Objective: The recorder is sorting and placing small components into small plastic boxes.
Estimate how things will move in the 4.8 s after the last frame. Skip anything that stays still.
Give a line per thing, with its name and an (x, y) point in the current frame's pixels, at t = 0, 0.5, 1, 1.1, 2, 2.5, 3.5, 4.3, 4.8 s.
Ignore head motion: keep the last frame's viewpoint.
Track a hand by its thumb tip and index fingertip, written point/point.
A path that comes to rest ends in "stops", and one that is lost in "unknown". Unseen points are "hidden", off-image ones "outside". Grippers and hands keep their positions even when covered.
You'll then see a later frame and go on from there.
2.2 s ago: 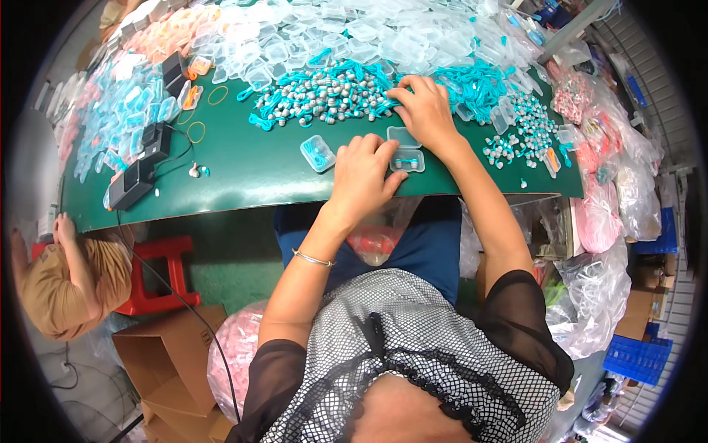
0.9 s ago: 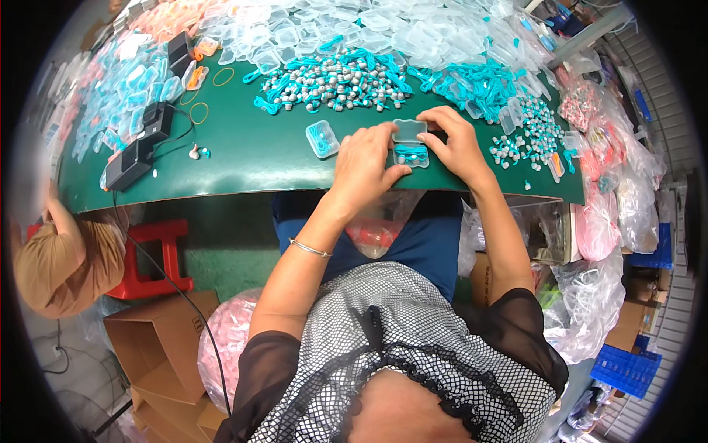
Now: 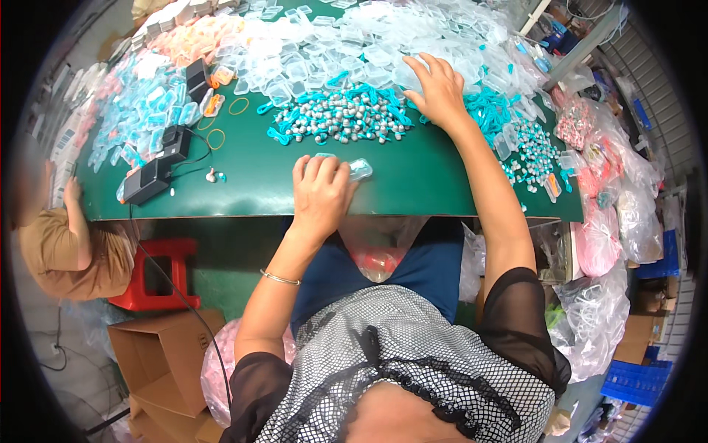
clear plastic hinged box: (356, 169) (340, 174) (323, 178) stops
clear plastic hinged box: hidden (431, 99) (425, 166) (425, 166) (426, 165) (424, 166) (420, 173) stops
coiled teal cord: hidden hidden hidden hidden hidden hidden (423, 168) (417, 181) (418, 184)
left hand: (352, 183)/(348, 164) (335, 171)/(329, 156) (374, 141)/(371, 140) (374, 148)/(370, 148) (423, 178)/(417, 174) (421, 188)/(417, 161) (417, 197)/(414, 169) (419, 199)/(413, 172) (418, 200)/(415, 176)
right hand: (413, 81)/(410, 63) (432, 131)/(428, 118) (465, 175)/(465, 167) (489, 169)/(491, 162) (437, 177)/(438, 174) (443, 154)/(440, 144) (432, 175)/(430, 164) (432, 183)/(424, 175) (431, 185)/(429, 175)

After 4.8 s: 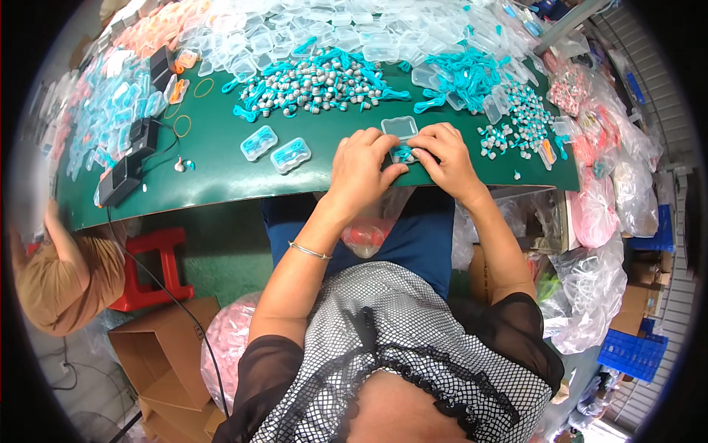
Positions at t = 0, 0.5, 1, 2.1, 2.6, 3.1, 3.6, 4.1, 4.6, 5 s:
clear plastic hinged box: (402, 141) (405, 140) (406, 153) (238, 137) stops
clear plastic hinged box: hidden hidden hidden (417, 99) (403, 153) (395, 148) stops
clear plastic hinged box: hidden hidden hidden (405, 60) (413, 101) stops
teal and grey earplug: hidden hidden hidden hidden hidden hidden hidden hidden (378, 141) (385, 157)
teal and grey earplug: hidden hidden hidden hidden hidden hidden hidden hidden (456, 152) (414, 156)
left hand: (402, 169)/(397, 144) (406, 166)/(398, 129) (402, 160)/(397, 147) (293, 134)/(287, 119) (355, 111)/(354, 109) (362, 127)/(362, 123) (363, 134)/(366, 127) (368, 141)/(371, 133) (372, 141)/(374, 132) (382, 162)/(381, 153)
right hand: (416, 152)/(413, 142) (414, 128)/(412, 114) (409, 161)/(406, 148) (424, 104)/(415, 85) (409, 142)/(413, 121) (406, 159)/(400, 146) (406, 150)/(403, 136) (476, 155)/(482, 147) (460, 157)/(460, 148) (418, 161)/(417, 154)

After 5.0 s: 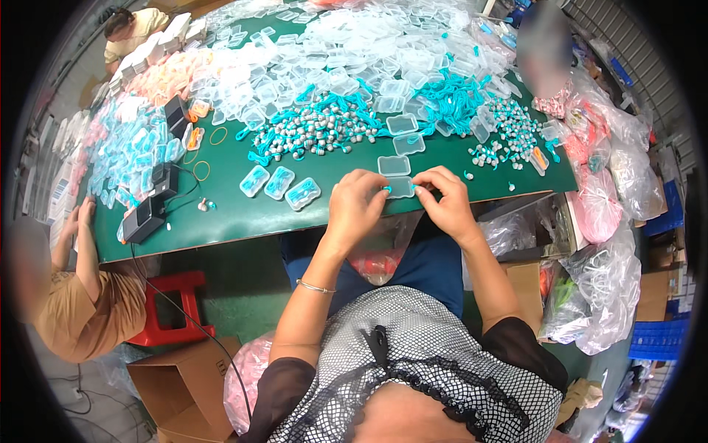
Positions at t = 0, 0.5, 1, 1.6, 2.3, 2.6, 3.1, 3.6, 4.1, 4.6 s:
clear plastic hinged box: (396, 177) (397, 175) (391, 181) (389, 179) (386, 179) (387, 180) (393, 185) (355, 198) (262, 204) (260, 206)
clear plastic hinged box: (405, 134) (405, 134) (405, 134) (405, 134) (405, 134) (405, 134) (405, 134) (405, 134) (385, 165) (378, 167)
coiled teal cord: hidden hidden hidden (416, 108) (385, 188) (390, 185) hidden hidden hidden hidden
teal and grey earplug: (414, 185) (403, 188) (399, 192) (397, 190) hidden hidden hidden hidden hidden hidden
left hand: (385, 194)/(384, 186) (391, 196)/(387, 181) (391, 206)/(383, 177) (389, 204)/(381, 176) (389, 204)/(378, 176) (389, 205)/(377, 178) (390, 194)/(383, 175) (352, 207)/(341, 195) (265, 212)/(252, 201) (338, 151)/(340, 149)
right hand: (418, 189)/(416, 182) (406, 185)/(406, 179) (395, 135)/(394, 127) (409, 118)/(410, 110) (400, 186)/(394, 179) (397, 164)/(390, 152) (400, 194)/(395, 175) (387, 190)/(378, 171) (393, 190)/(393, 183) (457, 165)/(457, 160)

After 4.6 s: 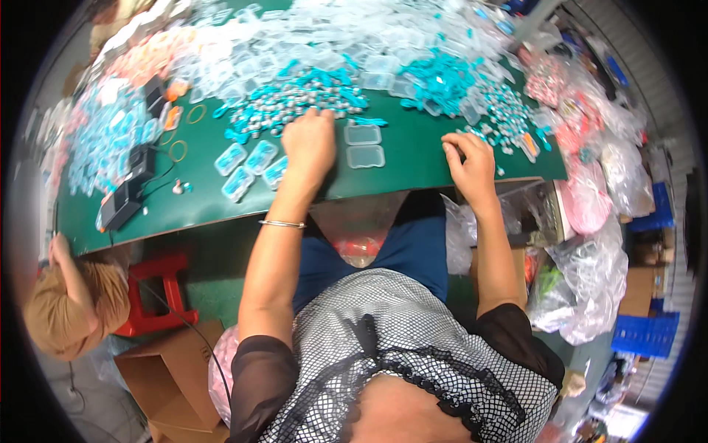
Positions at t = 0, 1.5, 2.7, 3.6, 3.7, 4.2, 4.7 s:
clear plastic hinged box: (364, 145) (371, 150) (369, 158) (368, 164) (357, 167) (215, 161) (212, 160)
clear plastic hinged box: hidden hidden hidden (403, 85) (403, 85) (386, 84) (389, 158)
coiled teal cord: (370, 121) (374, 121) (364, 162) hidden hidden hidden hidden
left hand: (323, 128)/(324, 125) (366, 175)/(360, 148) (369, 177)/(353, 136) (368, 170)/(359, 161) (359, 171)/(349, 160) (221, 172)/(209, 163) (331, 135)/(329, 120)
right hand: (446, 146)/(446, 141) (391, 123)/(386, 116) (381, 146)/(379, 135) (378, 171)/(373, 158) (373, 157)/(366, 143) (409, 82)/(399, 71) (401, 134)/(399, 125)

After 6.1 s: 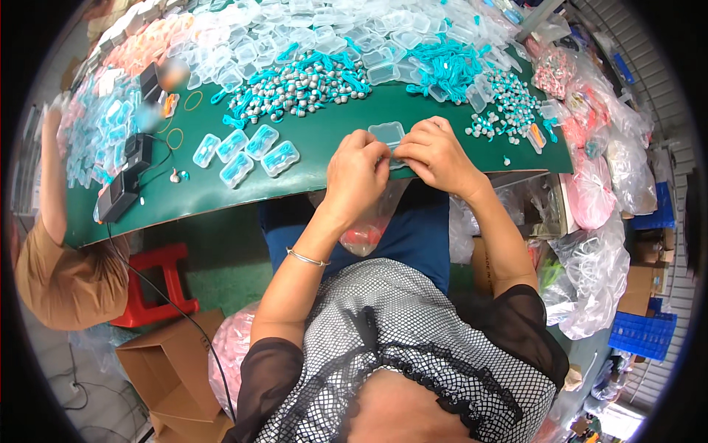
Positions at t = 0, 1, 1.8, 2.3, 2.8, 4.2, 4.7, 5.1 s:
clear plastic hinged box: (389, 144) (396, 148) (396, 147) (398, 147) (400, 144) (399, 149) (396, 158) (353, 152)
coiled teal cord: hidden hidden hidden (405, 89) (403, 116) (401, 156) hidden hidden
left hand: (383, 160)/(385, 155) (390, 173)/(386, 153) (392, 173)/(388, 157) (390, 165)/(388, 154) (385, 155)/(383, 151) (386, 173)/(389, 146) (389, 162)/(386, 146) (350, 158)/(341, 150)
right hand: (406, 160)/(400, 155) (415, 90)/(414, 85) (413, 85)/(413, 81) (412, 93)/(413, 89) (413, 119)/(409, 110) (419, 139)/(420, 127) (400, 165)/(399, 150) (359, 154)/(355, 147)

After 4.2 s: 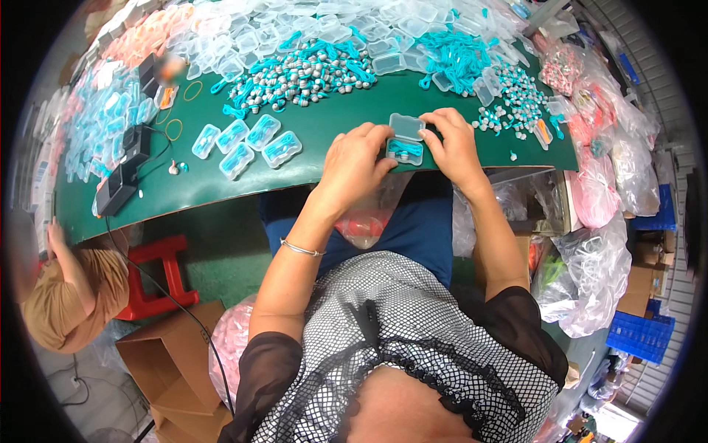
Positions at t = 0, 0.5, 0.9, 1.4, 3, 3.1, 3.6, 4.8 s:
clear plastic hinged box: (405, 141) (401, 150) (357, 142) (333, 137) (322, 143) stops
clear plastic hinged box: hidden (385, 56) (385, 56) (385, 56) (404, 132) stops
left hand: (391, 164)/(394, 137) (393, 153)/(390, 137) (354, 148)/(344, 140) (333, 154)/(324, 138) (380, 125)/(379, 118) (393, 143)/(393, 136) (393, 152)/(394, 130) (397, 160)/(391, 130)
right hand: (425, 131)/(425, 119) (405, 157)/(405, 142) (363, 145)/(359, 138) (383, 58)/(383, 32) (449, 140)/(449, 136) (425, 150)/(422, 147) (422, 141)/(416, 136) (421, 134)/(421, 126)

